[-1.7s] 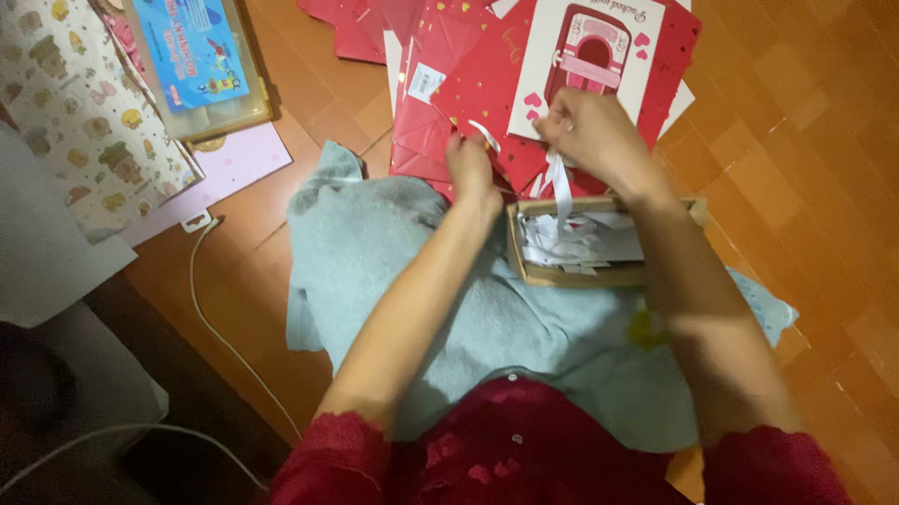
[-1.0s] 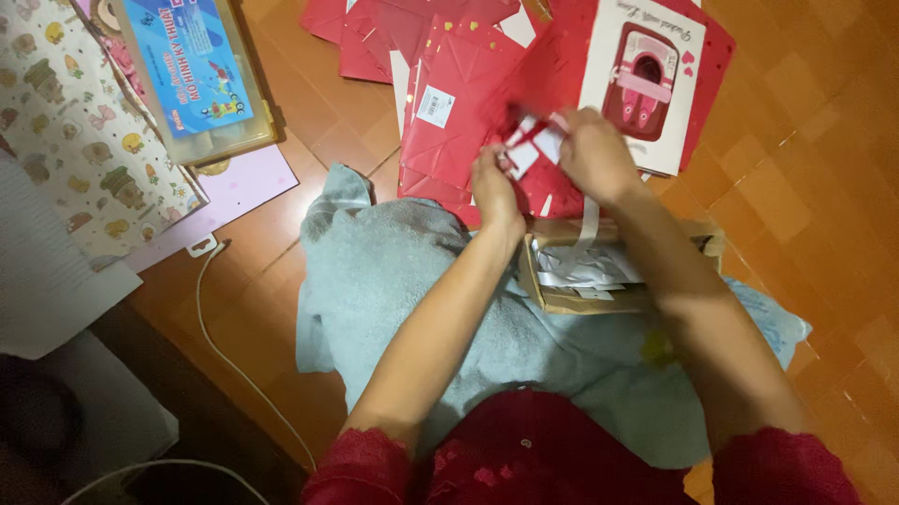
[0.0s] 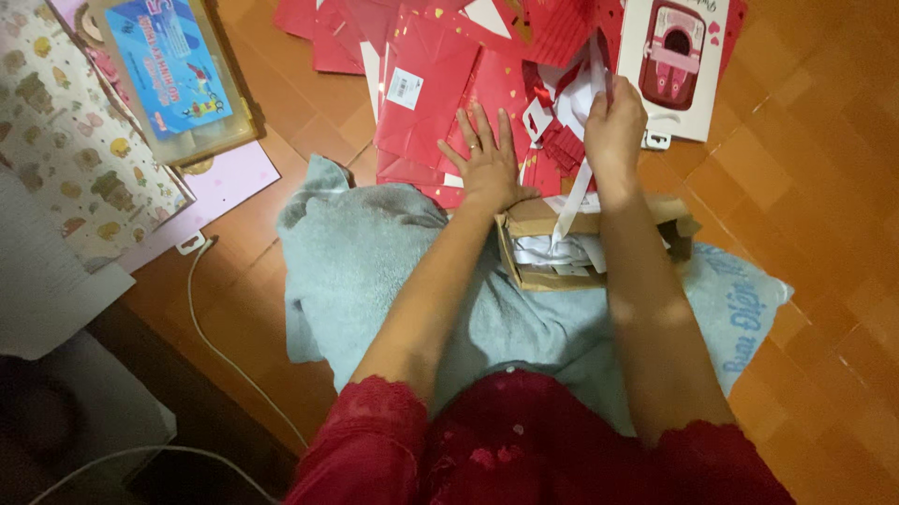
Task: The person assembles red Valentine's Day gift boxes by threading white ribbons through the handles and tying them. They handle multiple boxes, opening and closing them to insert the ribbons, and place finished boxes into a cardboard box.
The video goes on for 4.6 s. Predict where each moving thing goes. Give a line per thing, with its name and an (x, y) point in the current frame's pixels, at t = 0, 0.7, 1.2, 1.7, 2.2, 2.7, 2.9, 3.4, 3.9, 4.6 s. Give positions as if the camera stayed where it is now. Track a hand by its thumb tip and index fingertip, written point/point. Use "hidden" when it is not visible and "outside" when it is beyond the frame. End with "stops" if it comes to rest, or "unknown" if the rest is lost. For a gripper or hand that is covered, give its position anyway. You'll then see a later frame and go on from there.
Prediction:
white ribbon: (576, 194) (565, 178) (798, 160) (625, 230) (612, 242) (578, 300) (583, 312) (575, 314) (567, 322) (565, 323)
folded red gift bags with gold hearts and barcode stickers: (447, 105) (407, 57) (528, 205) (536, 204) (527, 201) stops
red Valentine's Day gift bag with gold script: (565, 34) (560, 42) (561, 69) stops
left hand: (547, 197)/(500, 81) (425, 122)/(408, 38) (572, 276)/(578, 228) (592, 278)/(571, 210) (551, 256)/(561, 238) (566, 269)/(562, 243) (583, 294)/(564, 223) (530, 258)/(535, 251) stops
right hand: (594, 55)/(601, 39) (547, 59)/(594, 21) outside (699, 211)/(660, 202) (634, 245)/(635, 233) (574, 265)/(581, 260) (605, 259)/(612, 254) (572, 264)/(584, 261) (567, 261)/(576, 262) (561, 265)/(568, 265)

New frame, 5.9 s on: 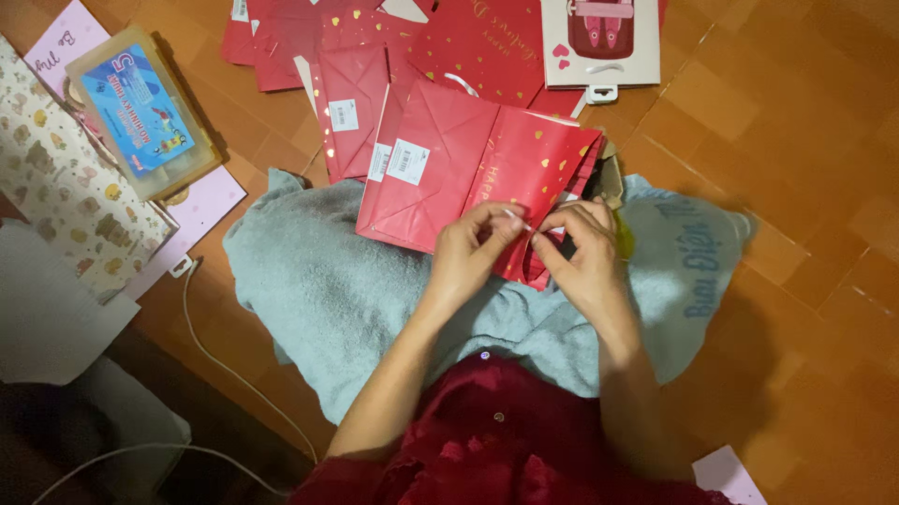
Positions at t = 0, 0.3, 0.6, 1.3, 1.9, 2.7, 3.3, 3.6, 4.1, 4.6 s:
white ribbon: (531, 229) (520, 226) (519, 222) (502, 209) (489, 201) (473, 202) (468, 199) (473, 210) (453, 213) (426, 218)
left hand: (515, 222)/(517, 215) (522, 230)/(519, 225) (503, 214)/(505, 214) (514, 218)/(514, 213) (502, 203)/(501, 200) (508, 217)/(509, 214) (479, 197)/(484, 193) (489, 203)/(500, 199) (386, 187)/(406, 167) (297, 187)/(305, 159)
right hand: (535, 238)/(546, 229) (536, 240)/(546, 231) (536, 239)/(543, 228) (540, 240)/(548, 231) (540, 239)/(549, 230) (543, 240)/(550, 230) (558, 227)/(550, 216) (542, 230)/(551, 211) stops

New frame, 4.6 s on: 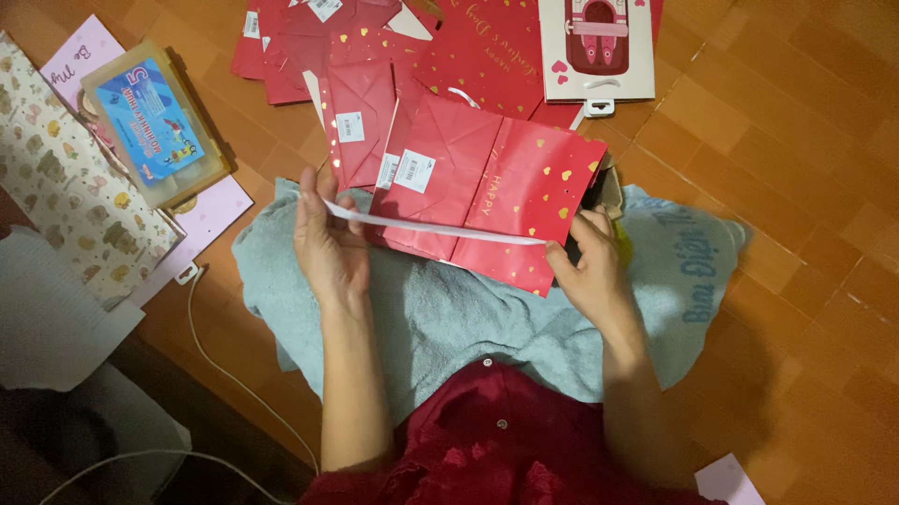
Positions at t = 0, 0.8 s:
white ribbon: (428, 227) (485, 244)
left hand: (302, 196)/(310, 169) (536, 207)/(534, 191)
right hand: (550, 240)/(554, 223) (545, 246)/(575, 179)

